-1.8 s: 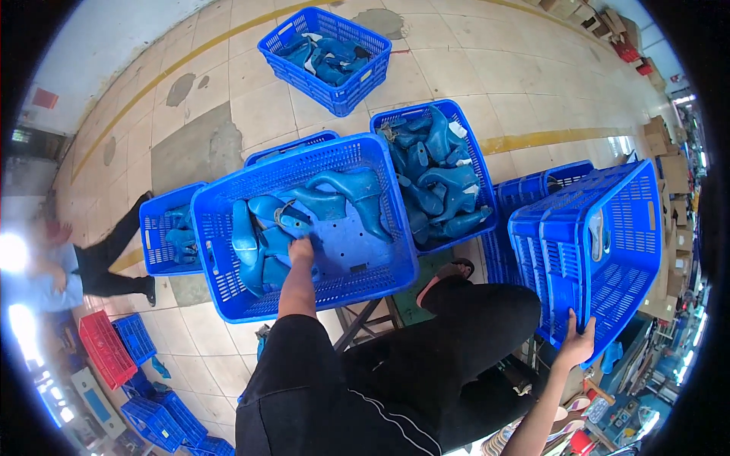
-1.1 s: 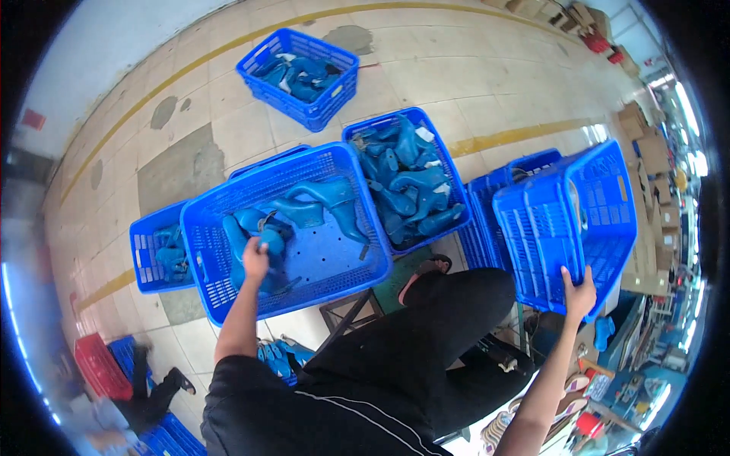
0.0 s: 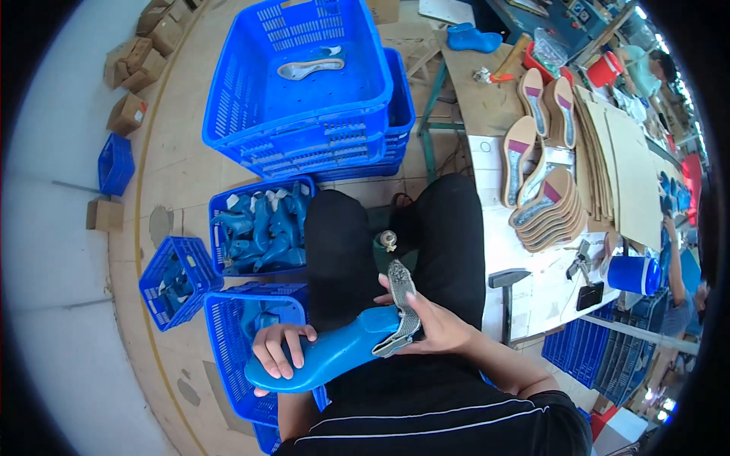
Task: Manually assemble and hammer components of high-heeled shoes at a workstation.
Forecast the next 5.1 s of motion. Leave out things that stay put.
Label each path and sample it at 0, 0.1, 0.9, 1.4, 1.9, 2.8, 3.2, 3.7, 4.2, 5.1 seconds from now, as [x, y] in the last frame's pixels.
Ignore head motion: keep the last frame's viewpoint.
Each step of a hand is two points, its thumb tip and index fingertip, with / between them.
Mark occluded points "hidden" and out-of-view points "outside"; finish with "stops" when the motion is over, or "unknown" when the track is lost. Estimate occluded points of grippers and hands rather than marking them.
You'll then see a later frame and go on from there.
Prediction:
blue shoe last with grey strap: [331, 353] [321, 351] [342, 281] [345, 247] [329, 251] [338, 250] [342, 237] [351, 238] [340, 236] [341, 236]
tan insole with silver shank: [543, 198] [543, 198] [543, 198] [543, 198] [548, 195] [371, 245] [404, 255] [425, 249] [359, 246] [354, 245]
left hand: [255, 393]/[272, 374] [249, 394]/[267, 375] [246, 300]/[273, 281] [253, 245]/[275, 225] [247, 252]/[259, 227] [244, 261]/[253, 228] [265, 282]/[226, 230] [306, 304]/[309, 257] [297, 310]/[310, 267] [297, 316]/[311, 268]
right hand: [392, 362]/[391, 295] [393, 370]/[391, 310] [397, 314]/[395, 278] [425, 241]/[415, 217] [507, 232]/[515, 213] [404, 236]/[393, 207] [391, 268]/[392, 220] [398, 276]/[392, 224] [420, 234]/[400, 223] [425, 229]/[399, 219]

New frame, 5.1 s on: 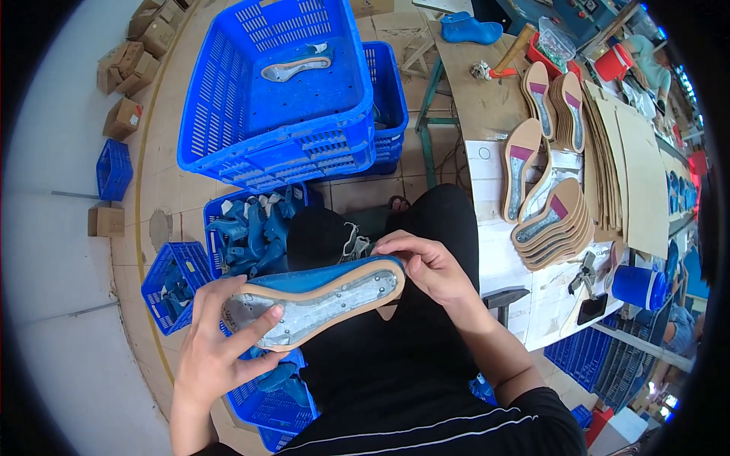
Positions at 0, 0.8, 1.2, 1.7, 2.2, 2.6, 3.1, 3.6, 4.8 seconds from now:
tan insole with silver shank: [317, 307] [311, 313] [314, 315] [314, 316] [313, 316] [315, 320] [316, 321] [317, 322] [329, 309]
dark steel hammer: [504, 307] [504, 307] [504, 307] [504, 307] [504, 307] [508, 305] [525, 317] [425, 323] [473, 270]
left hand: [275, 355]/[281, 315] [276, 357]/[286, 318] [276, 357]/[287, 323] [277, 358]/[289, 321] [283, 363]/[291, 327] [287, 362]/[292, 326] [293, 362]/[295, 327] [290, 362]/[294, 328] [291, 356]/[299, 323]
right hand: [407, 269]/[380, 254] [395, 314]/[374, 257] [405, 270]/[377, 257] [411, 262]/[377, 255] [514, 269]/[516, 261] [501, 311]/[524, 299] [501, 314]/[506, 314] [413, 330]/[421, 331] [438, 273]/[446, 257]

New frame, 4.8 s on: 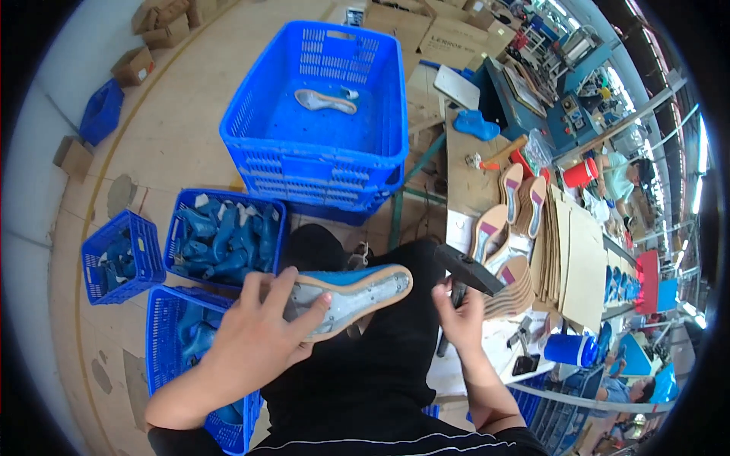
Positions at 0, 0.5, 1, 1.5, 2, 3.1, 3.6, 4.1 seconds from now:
blue shoe last with grey strap: [340, 276] [334, 277] [347, 133] [311, 109] stops
tan insole with silver shank: [348, 301] [330, 303] [307, 87] [284, 100] [298, 113] stops
dark steel hammer: [461, 288] [450, 275] [508, 262] [489, 313] [472, 323] [461, 340] [458, 350] [468, 350]
plain blue shoe last: hidden hidden hidden hidden [188, 314] [243, 338] [221, 315] [317, 273]
left hand: [297, 341]/[328, 304] [277, 307]/[266, 279] [299, 91]/[289, 112] [291, 104]/[281, 104] [227, 318]/[218, 314] [237, 345]/[238, 341] [206, 362]/[188, 328] [266, 309]/[293, 289]
right hand: [429, 292]/[436, 282] [414, 284]/[424, 279] [482, 260]/[472, 262] [474, 310]/[468, 312] [468, 314]/[472, 315] [463, 358]/[475, 344] [449, 361]/[462, 350] [449, 357]/[465, 349]

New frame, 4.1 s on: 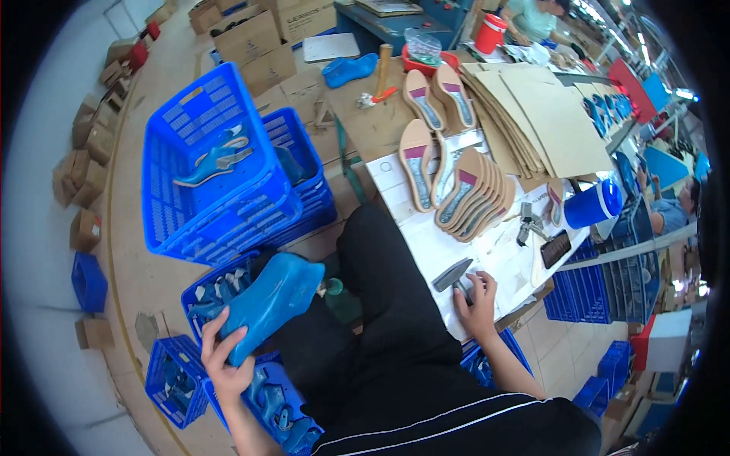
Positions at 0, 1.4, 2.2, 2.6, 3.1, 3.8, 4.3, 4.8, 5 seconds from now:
dark steel hammer: [459, 284] [442, 277] stops
plain blue shoe last: [269, 302] [272, 314] [273, 313] [274, 310] [269, 310] [237, 313] [271, 326] [279, 324] [282, 326]
tan insole with silver shank: [416, 162] [453, 176] [418, 153] [384, 191] [393, 184] [240, 328] [246, 318] [249, 300] [245, 293]
left hand: [243, 355]/[244, 331] [215, 344]/[201, 326] [209, 341]/[202, 323] [211, 336]/[204, 318] [216, 339]/[210, 321] [253, 355]/[224, 326] [256, 358]/[224, 315] [270, 367]/[254, 320] [267, 371]/[253, 326]
right hand: [459, 293]/[470, 276] [530, 170]/[517, 154] [421, 194]/[425, 174] [404, 199]/[405, 177] [400, 195]/[397, 186] [307, 291]/[301, 314] [322, 269]/[338, 297] [323, 274]/[309, 252] [326, 286]/[305, 264]

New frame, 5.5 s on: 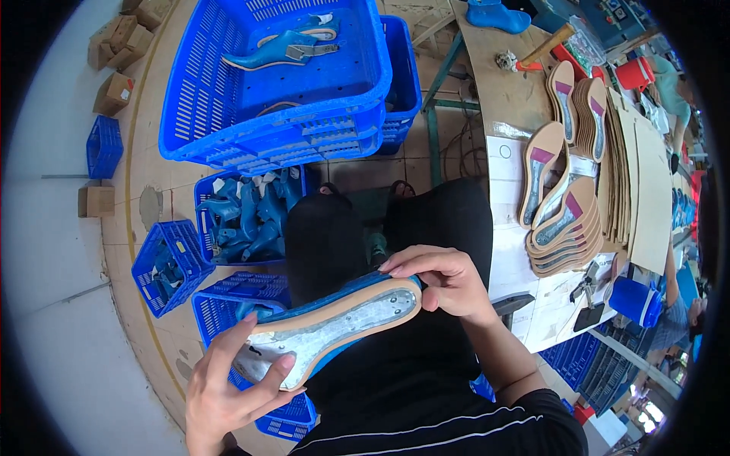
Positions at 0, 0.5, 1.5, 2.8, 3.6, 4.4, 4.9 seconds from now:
dark steel hammer: [510, 310] [510, 310] [510, 310] [510, 310] [509, 314] [521, 357] [429, 357]
plain blue shoe last: [333, 302] [331, 301] [330, 304] [331, 304] [337, 346] [337, 357] [336, 361]
tan insole with silver shank: [331, 327] [329, 326] [329, 328] [331, 331] [327, 328] [325, 338] [319, 343]
left hand: [291, 389]/[289, 364] [293, 392]/[291, 365] [289, 392]/[298, 361] [290, 392]/[299, 362] [292, 391]/[301, 359] [293, 388]/[301, 357] [294, 389]/[307, 358]
right hand: [431, 312]/[392, 275] [431, 292]/[386, 260] [429, 302]/[390, 273] [427, 293]/[393, 273] [513, 311]/[531, 303] [496, 336]/[498, 336] [431, 343]/[451, 321]

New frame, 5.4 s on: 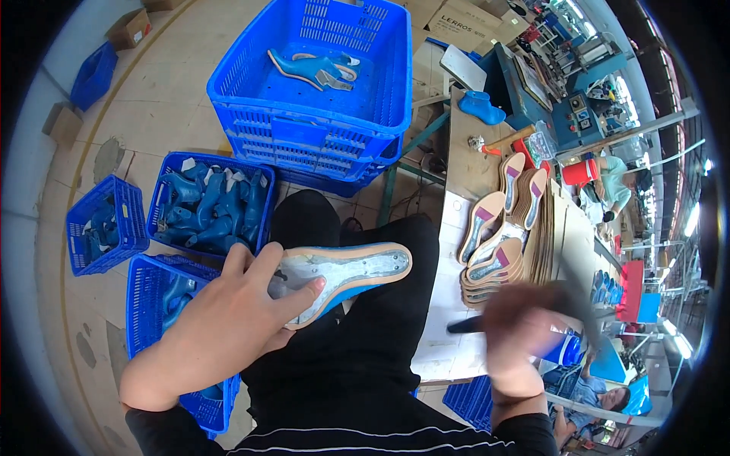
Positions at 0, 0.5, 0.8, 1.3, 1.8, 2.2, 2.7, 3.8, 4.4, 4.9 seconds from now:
dark steel hammer: [553, 313] [448, 257] [431, 259] [513, 242] [468, 284] [451, 270] [457, 274] [451, 265] [455, 285] [455, 324]
plain blue shoe last: [346, 294] [349, 295] [338, 292] [342, 81] [299, 110] hidden hidden hidden hidden hidden
tan insole with silver shank: [340, 274] [342, 272] [320, 273] [326, 43] hidden hidden hidden hidden hidden hidden
plain blue shoe last: hidden hidden hidden hidden hidden [171, 292] [171, 292] [199, 316] [193, 298] [331, 261]
left hand: [287, 332]/[320, 292] [293, 326]/[323, 287] [269, 309]/[272, 270] [260, 77]/[258, 67] [267, 87]/[263, 73] [219, 271]/[214, 259] [193, 307]/[175, 301] [198, 339]/[188, 323] [210, 337]/[195, 295] [249, 287]/[263, 257]
right hand: [526, 308]/[510, 298] [411, 269]/[429, 265] [386, 273]/[409, 265] [489, 234]/[483, 236] [457, 273]/[455, 279] [450, 258]/[447, 272] [464, 253]/[458, 275] [457, 258]/[448, 278] [453, 275]/[443, 293] [446, 317]/[439, 329]

